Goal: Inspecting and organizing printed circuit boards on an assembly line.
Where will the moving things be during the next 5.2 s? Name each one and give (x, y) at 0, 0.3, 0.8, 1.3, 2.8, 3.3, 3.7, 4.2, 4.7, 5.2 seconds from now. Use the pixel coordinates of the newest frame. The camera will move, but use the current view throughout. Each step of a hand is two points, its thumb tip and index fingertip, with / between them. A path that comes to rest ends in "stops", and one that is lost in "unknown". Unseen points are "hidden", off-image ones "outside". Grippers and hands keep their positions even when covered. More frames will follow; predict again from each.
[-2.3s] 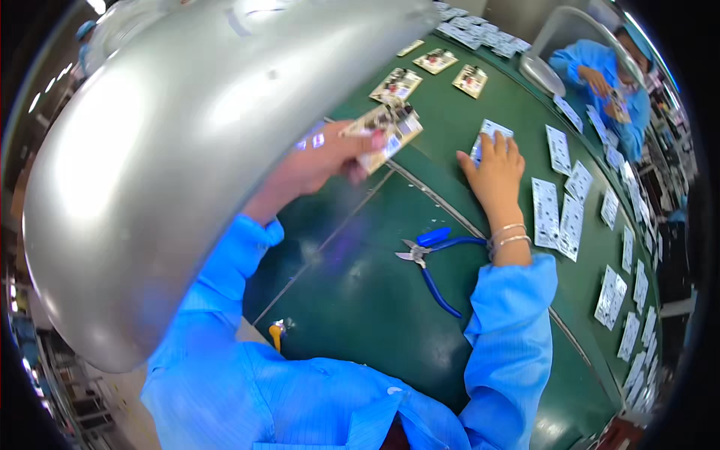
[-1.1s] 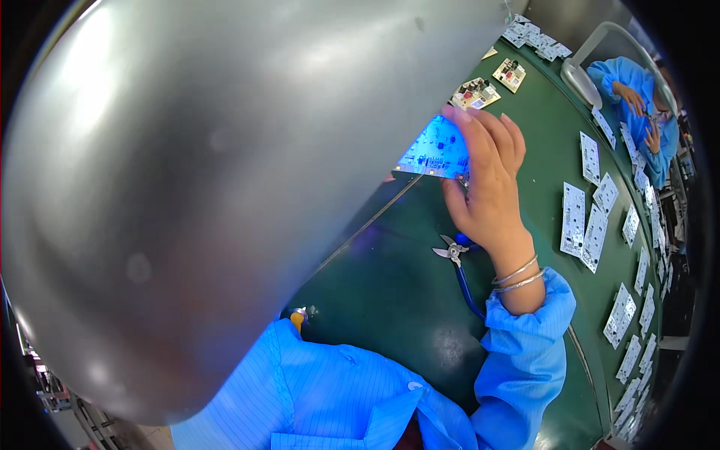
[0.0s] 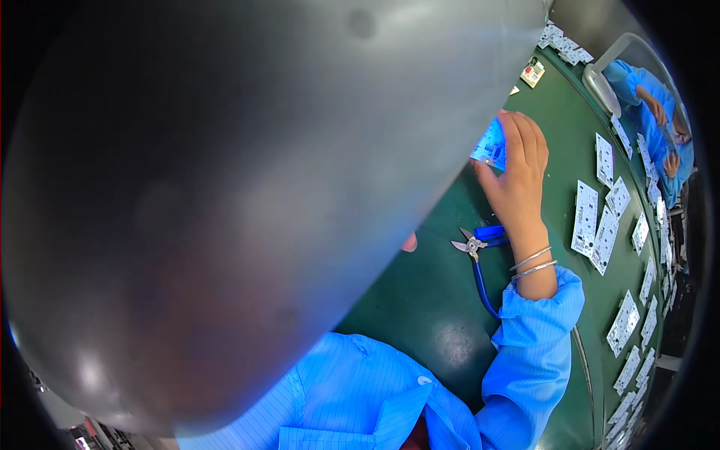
printed circuit board: (489, 145) (489, 145) (491, 146) (506, 126) (451, 124) (448, 127) (457, 138) (506, 148) (504, 138) (470, 143)
left hand: (417, 232)/(397, 213) (399, 217)/(406, 202) (418, 170)/(431, 84) (409, 156)/(394, 58) unknown
right hand: (482, 159)/(499, 111) (484, 160)/(500, 113) (478, 168)/(521, 108) (483, 169)/(537, 108) (505, 189)/(563, 136) (506, 192)/(575, 145) (513, 193)/(569, 145) (523, 197)/(572, 148) (526, 216)/(577, 147) (570, 214)/(566, 158)

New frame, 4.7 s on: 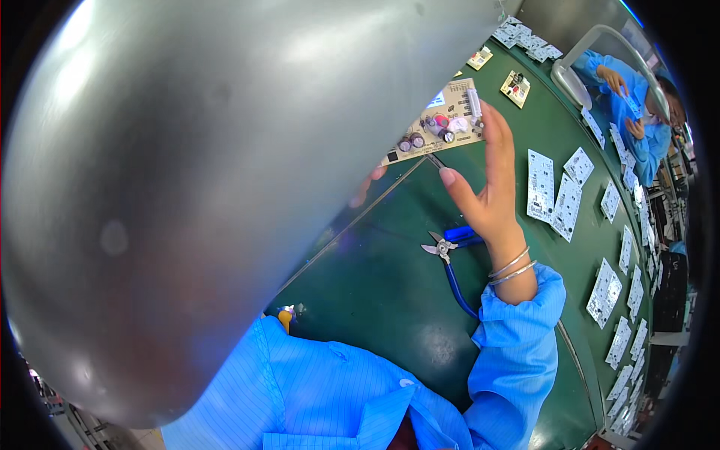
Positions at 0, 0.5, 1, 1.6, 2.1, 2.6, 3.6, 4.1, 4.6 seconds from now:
printed circuit board: (439, 124) (411, 132) (400, 189) (469, 128) stops
printed circuit board: (540, 186) (540, 186) (540, 186) (540, 186) (540, 186) (533, 197) (466, 206) (442, 194) (445, 200)
blue-handled cutting pliers: (448, 254) (448, 254) (448, 254) (448, 254) (492, 261) (629, 258) hidden hidden hidden
left hand: (341, 93)/(397, 123) (332, 100)/(385, 129) (360, 117)/(396, 172) (387, 171)/(396, 184) (429, 212)/(438, 194) (524, 238)/(534, 205) (427, 225)/(447, 176) (406, 214)/(416, 129) (401, 207)/(421, 154)
right hand: (447, 171)/(479, 105) (482, 158)/(477, 120) (468, 182)/(442, 170) (485, 196)/(506, 168) (541, 287)/(546, 275) (623, 252)/(618, 258) (473, 232)/(516, 190) (449, 225)/(496, 165) (448, 231)/(505, 172)

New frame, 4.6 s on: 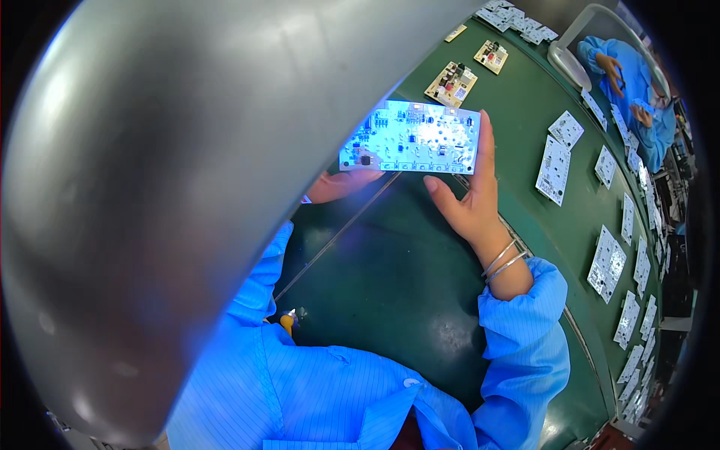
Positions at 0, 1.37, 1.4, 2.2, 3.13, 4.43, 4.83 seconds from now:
printed circuit board: (409, 137) (427, 152) (428, 148) (498, 116) (503, 112) stops
printed circuit board: (554, 170) (554, 170) (554, 170) (559, 170) (460, 265) (534, 199) (552, 222)
left hand: (366, 150)/(368, 89) (369, 118)/(413, 159) (373, 119)/(415, 162) (492, 131)/(460, 104) (405, 255)/(425, 182) (371, 190)/(326, 118) (384, 218)/(354, 141)
right hand: (427, 178)/(481, 111) (496, 146)/(475, 136) (498, 145)/(479, 135) (545, 189)/(566, 165) (488, 279)/(493, 260) (470, 228)/(510, 158) (469, 243)/(511, 176)

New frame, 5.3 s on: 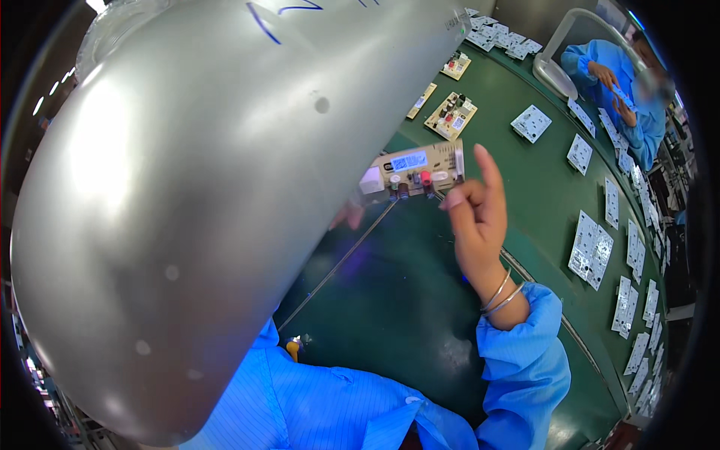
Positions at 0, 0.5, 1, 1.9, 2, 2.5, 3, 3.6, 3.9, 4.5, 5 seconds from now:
printed circuit board: (412, 171) (431, 187) (453, 188) (513, 171) stops
printed circuit board: (531, 123) (531, 123) (531, 123) (533, 119) (533, 120) (471, 190) (470, 204) (467, 187) (456, 187) (483, 214) (499, 220)
left hand: (343, 149)/(373, 172) (362, 162)/(405, 199) (356, 158)/(401, 195) (404, 209)/(415, 227) (407, 212)/(415, 228) (360, 199)/(350, 148) (349, 214)/(336, 157) (353, 230)/(322, 157) (347, 223)/(302, 158) (385, 272)/(364, 188) (388, 258)/(359, 192)
right hand: (451, 197)/(469, 150) (492, 168)/(453, 165) (493, 178)/(474, 172) (508, 128)/(527, 125) (515, 131)/(537, 128) (471, 206)/(471, 151) (461, 209)/(486, 145) (461, 208)/(502, 143) (458, 214)/(506, 147) (472, 223)/(498, 149) (479, 226)/(488, 155)

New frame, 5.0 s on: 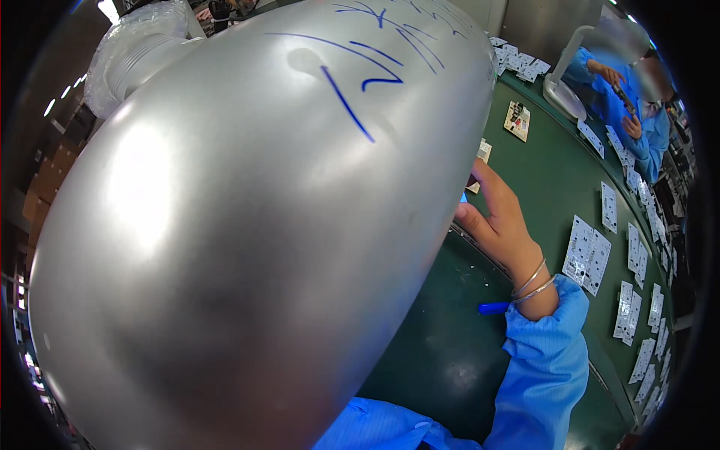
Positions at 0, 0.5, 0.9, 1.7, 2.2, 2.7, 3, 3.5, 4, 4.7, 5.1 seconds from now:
printed circuit board: (464, 198) (459, 201) (472, 202) (431, 237) (492, 200) (531, 175) (523, 196) stops
printed circuit board: (578, 250) (578, 250) (578, 250) (578, 250) (578, 250) (578, 250) (578, 250) (579, 235) (460, 277) (509, 249) (511, 261)
left hand: (369, 230)/(349, 174) (354, 190)/(379, 184) (343, 179)/(377, 190) (338, 175)/(381, 185) (335, 198)/(391, 204) (379, 216)/(398, 243) (390, 229)/(403, 251) (394, 238)/(404, 259) (412, 275)/(416, 199) (382, 263)/(359, 194) (388, 272)/(356, 191)
right hand: (450, 209)/(459, 150) (467, 176)/(456, 191) (480, 169)/(471, 192) (476, 208)/(449, 244) (470, 190)/(460, 210) (541, 189)/(535, 193) (531, 205)/(537, 204) (564, 243)/(580, 225) (473, 270)/(454, 240) (475, 268)/(514, 194) (470, 282)/(528, 195)

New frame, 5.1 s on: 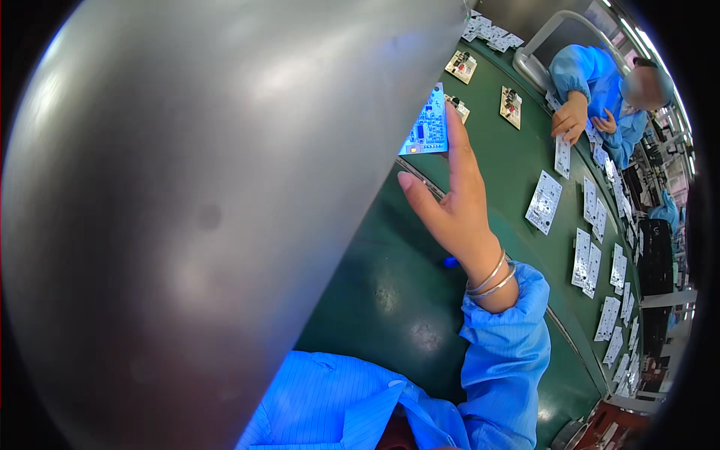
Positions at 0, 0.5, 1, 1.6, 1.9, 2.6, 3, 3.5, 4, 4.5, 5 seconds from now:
printed circuit board: (428, 125) (432, 133) (437, 138) (448, 147) (447, 153) (451, 175) (447, 205) (434, 224) (440, 236) (438, 317) hidden
left hand: (335, 162)/(312, 90) (338, 175)/(315, 96) (329, 171)/(319, 107) (326, 173)/(316, 109) (336, 186)/(313, 105) (339, 145)/(352, 133) (329, 142)/(368, 143) (331, 156)/(368, 153) (327, 157)/(369, 155) (385, 200)/(420, 194) (644, 280)/(637, 282)
right hand: (407, 177)/(451, 98) (405, 190)/(455, 107) (407, 195)/(449, 114) unknown

